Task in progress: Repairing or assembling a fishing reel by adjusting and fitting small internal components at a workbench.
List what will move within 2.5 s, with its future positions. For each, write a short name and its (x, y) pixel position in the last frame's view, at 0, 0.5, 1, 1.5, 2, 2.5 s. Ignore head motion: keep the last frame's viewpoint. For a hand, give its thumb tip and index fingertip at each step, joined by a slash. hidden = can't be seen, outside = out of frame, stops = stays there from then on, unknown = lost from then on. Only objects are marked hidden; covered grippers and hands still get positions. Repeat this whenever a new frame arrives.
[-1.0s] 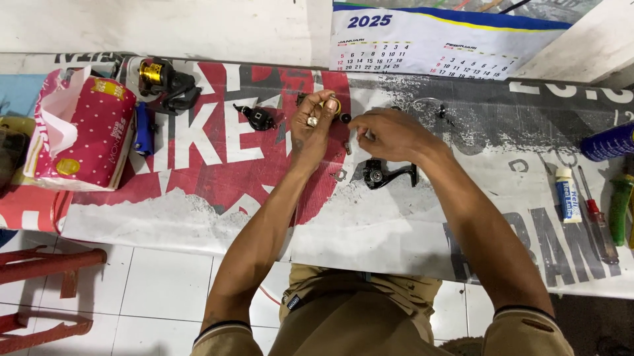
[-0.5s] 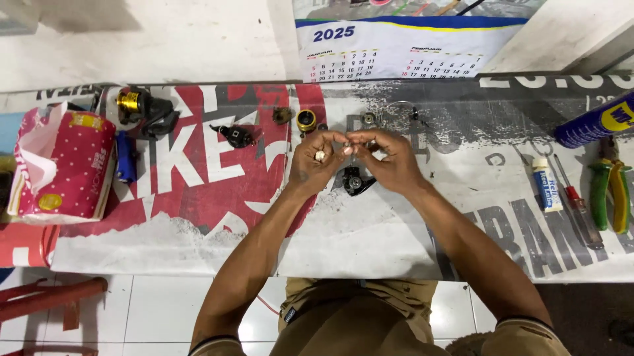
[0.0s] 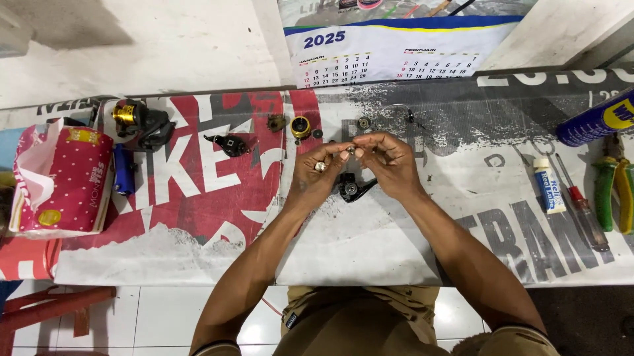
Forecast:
small metal reel bearing: (353, 148) (351, 151) (361, 161) (357, 162) (360, 165) (362, 161)
left hand: (352, 151)/(354, 144) (352, 152)/(351, 148) (355, 167)/(361, 156) (351, 165)/(357, 154) (353, 171)/(361, 160) (345, 168)/(351, 149)
right hand: (357, 150)/(357, 138) (352, 158)/(354, 147) (360, 163)/(360, 165) (360, 163)/(360, 168) (364, 165)/(365, 171) (367, 161)/(370, 166)

